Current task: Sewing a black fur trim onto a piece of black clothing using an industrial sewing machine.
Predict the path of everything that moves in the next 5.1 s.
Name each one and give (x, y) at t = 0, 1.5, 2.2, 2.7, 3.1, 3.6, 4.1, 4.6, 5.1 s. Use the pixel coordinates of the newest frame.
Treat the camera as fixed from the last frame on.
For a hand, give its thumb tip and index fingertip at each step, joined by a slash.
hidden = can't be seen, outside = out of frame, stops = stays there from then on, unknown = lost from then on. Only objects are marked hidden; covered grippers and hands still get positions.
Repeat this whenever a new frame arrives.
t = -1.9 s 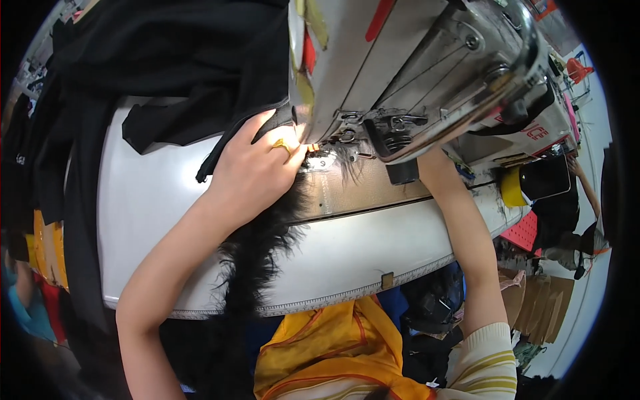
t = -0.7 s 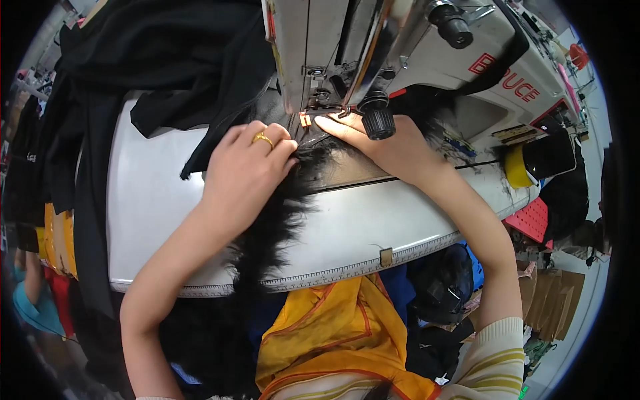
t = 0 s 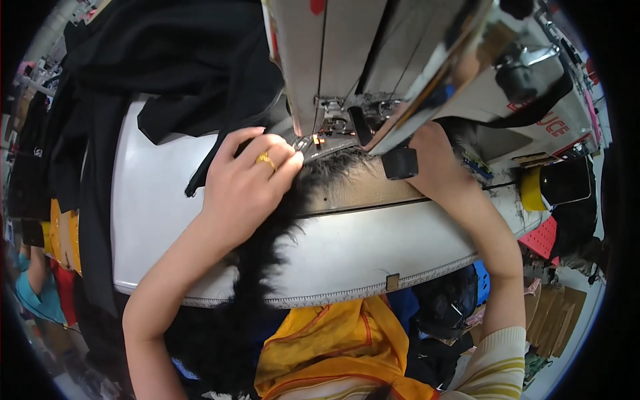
black fur trim: (268, 235) (258, 236) (256, 240) (257, 236) (239, 241) (252, 235) (252, 225) (264, 235) (273, 237)
black garment: (180, 65) (173, 59) (175, 62) (179, 60) (174, 66) (172, 59) (178, 62) (172, 53) (184, 53)
left hand: (285, 173)/(293, 160) (302, 158)/(298, 149) (302, 152)/(302, 146) (307, 144)/(303, 138) (283, 147)/(278, 141) (297, 155)/(300, 144) (277, 145)/(275, 137) (297, 155)/(295, 149) (307, 148)/(296, 142)
right hand: (383, 149)/(376, 146) (407, 139)/(385, 123) (424, 128)/(408, 117) (423, 109)/(411, 98) (388, 139)/(386, 124) (424, 122)/(393, 105) (422, 114)/(401, 97) (447, 118)/(432, 97) (451, 120)/(457, 102)

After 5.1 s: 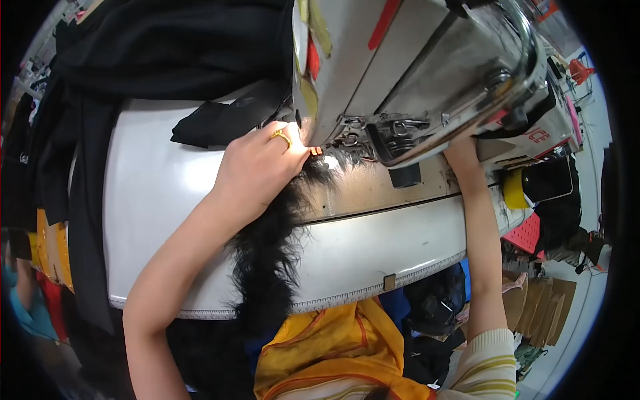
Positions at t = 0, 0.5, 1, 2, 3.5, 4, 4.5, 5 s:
black fur trim: (268, 245) (268, 238) (263, 248) (363, 253) (380, 223) (375, 223) (376, 248) (343, 233)
black garment: (185, 60) (178, 61) (160, 51) (156, 66) (172, 52) (165, 59) (149, 79) (149, 79)
small thread snips: (460, 177) (460, 177) (460, 177) (460, 177) (460, 177) (460, 177) (460, 177) (446, 182)
left hand: (303, 157)/(293, 151) (297, 161)/(297, 145) (284, 170)/(285, 157) (277, 188)/(284, 176) (292, 162)/(296, 156) (296, 147)/(286, 142) (256, 174)/(265, 171) (326, 194)/(313, 172)
right hand: (435, 127)/(441, 110) (434, 129)/(429, 105) (275, 199)/(261, 190) (308, 188)/(307, 166) (352, 161)/(364, 162) (342, 152)/(353, 152) (340, 199)/(333, 185) (454, 195)/(449, 174)

